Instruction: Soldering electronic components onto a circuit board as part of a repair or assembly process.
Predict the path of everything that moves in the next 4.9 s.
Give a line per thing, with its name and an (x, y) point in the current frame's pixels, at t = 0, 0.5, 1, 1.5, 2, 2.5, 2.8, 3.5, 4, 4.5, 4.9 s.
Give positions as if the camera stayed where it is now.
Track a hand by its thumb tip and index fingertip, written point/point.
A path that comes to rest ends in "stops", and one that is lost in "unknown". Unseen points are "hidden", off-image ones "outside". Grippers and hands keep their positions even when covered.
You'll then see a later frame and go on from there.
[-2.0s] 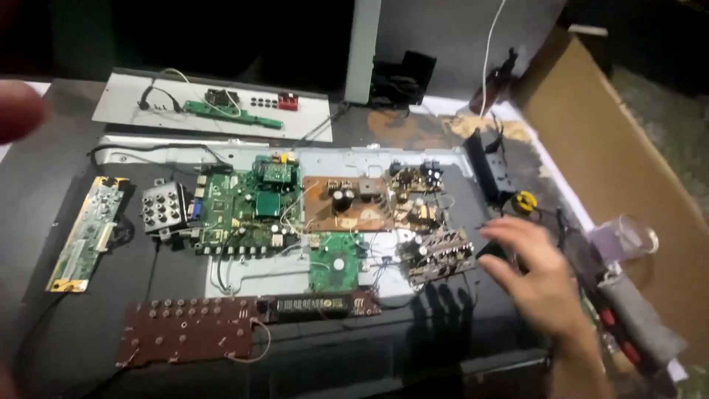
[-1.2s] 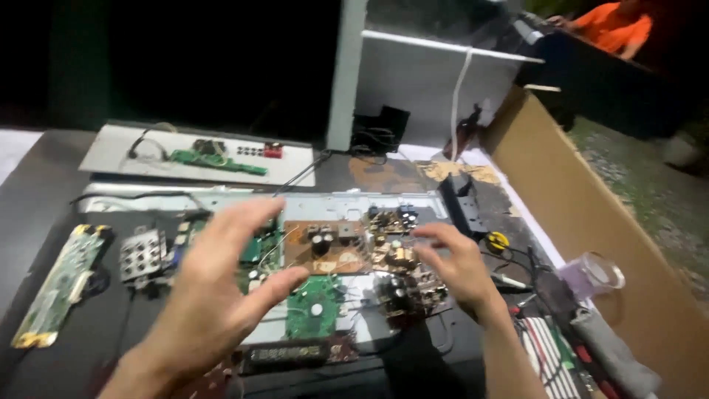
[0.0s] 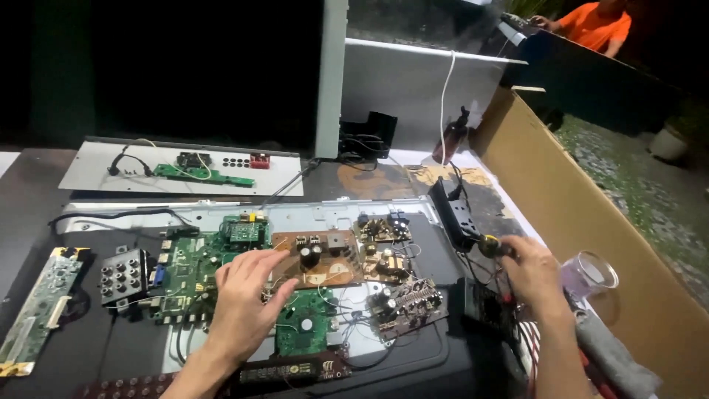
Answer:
grey and white soldering iron: (496, 247) (474, 233) (402, 280) (305, 253) (300, 249) (305, 257) (330, 280) (354, 272) (359, 290) (353, 273) (408, 252)
black digital multimeter: (485, 305) (485, 305) (485, 305) (490, 283) (495, 291) (466, 307) stops
left hand: (295, 285)/(288, 253) (300, 285)/(292, 252) (373, 319)/(373, 279) (293, 281)/(302, 261) (289, 276)/(297, 250) (296, 282)/(306, 258) (319, 305)/(331, 276) (265, 247)/(261, 231) (237, 245)/(237, 233) (235, 249)/(237, 236) (243, 256)/(246, 247)
right hand: (503, 258)/(498, 243) (495, 237)/(480, 224) (384, 311)/(372, 297) (485, 290)/(504, 274) (487, 298)/(510, 274) (457, 326)/(487, 299) (404, 323)/(398, 300) (375, 260)/(355, 268) (367, 276)/(360, 285) (379, 263)/(355, 267) (413, 237)/(407, 240)

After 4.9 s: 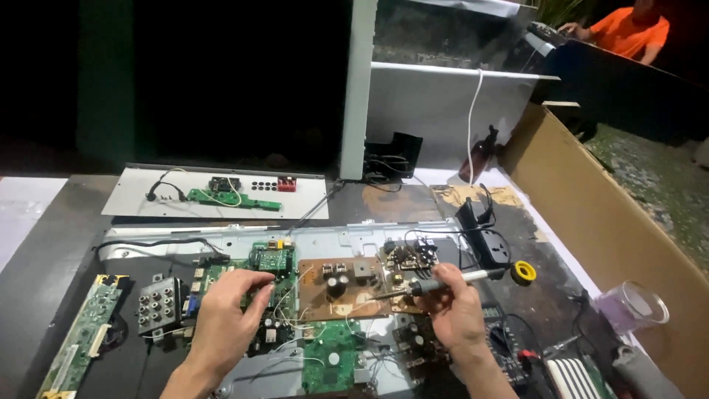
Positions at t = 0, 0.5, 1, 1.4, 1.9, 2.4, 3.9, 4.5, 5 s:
grey and white soldering iron: (436, 284) (431, 274) (439, 283) (429, 276) (432, 281) (425, 286) (419, 290) stops
left hand: (269, 290)/(272, 279) (284, 292)/(287, 283) (334, 289)/(334, 278) (335, 292)/(339, 274) (332, 294)/(337, 279) (328, 294)/(334, 276) (327, 294)/(333, 274) (326, 304)/(331, 281) (301, 293)/(300, 296)
right hand: (441, 268)/(435, 271) (443, 267)/(421, 267) (434, 273)/(422, 277) (426, 267)/(412, 270) (425, 272)/(413, 276) (418, 277)/(407, 283) (410, 284)/(400, 287) (406, 287)/(396, 288) (415, 282)/(402, 287)

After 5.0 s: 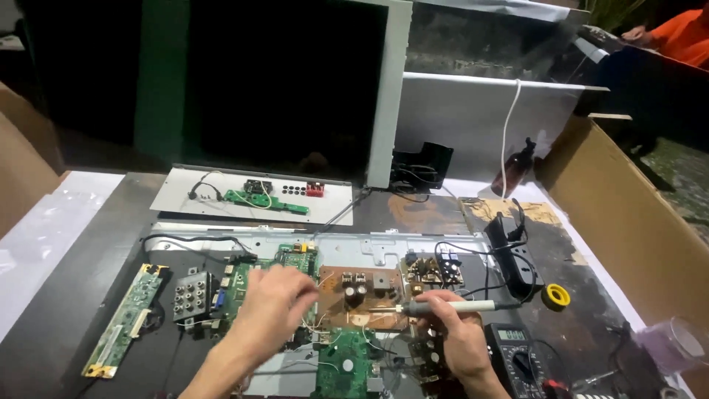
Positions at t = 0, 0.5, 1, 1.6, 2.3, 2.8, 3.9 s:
grey and white soldering iron: (436, 307) (403, 317) (397, 324) (398, 323) (397, 324) (399, 322) (401, 319)
left hand: (318, 298)/(318, 301) (328, 328)/(316, 323) (320, 321)/(318, 322) stops
right hand: (432, 299)/(419, 302) (399, 316)/(385, 307) (395, 326)/(380, 313) (397, 323)/(382, 313) (396, 323)/(380, 313) (397, 322)/(382, 313) (388, 316)/(380, 310)

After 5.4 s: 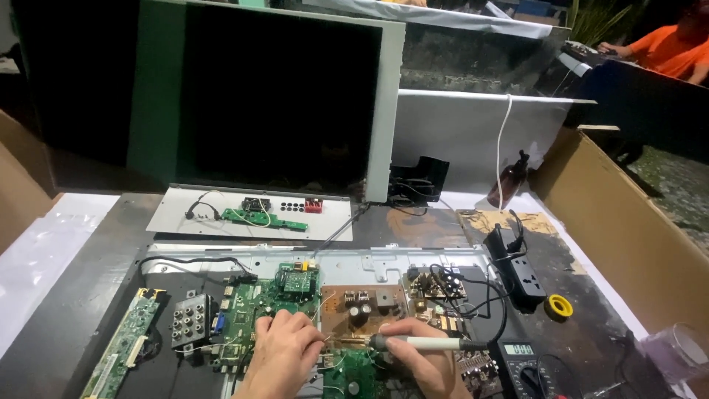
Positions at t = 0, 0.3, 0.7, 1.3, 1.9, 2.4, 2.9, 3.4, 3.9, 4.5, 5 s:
left hand: (323, 341)/(323, 343) (323, 340)/(321, 346) (322, 341)/(321, 344) (322, 341)/(323, 342) (322, 342)/(322, 342) (323, 342)/(322, 343) (323, 342)/(322, 341) (329, 355)/(321, 357) stops
right hand: (390, 341)/(379, 337) (388, 341)/(377, 334) (390, 339)/(378, 334) (390, 339)/(378, 334) (390, 344)/(380, 336) (392, 340)/(381, 334) (390, 342)/(381, 335) (403, 337)/(393, 341) (400, 339)/(391, 341) (397, 339)/(389, 345) (402, 336)/(393, 340)

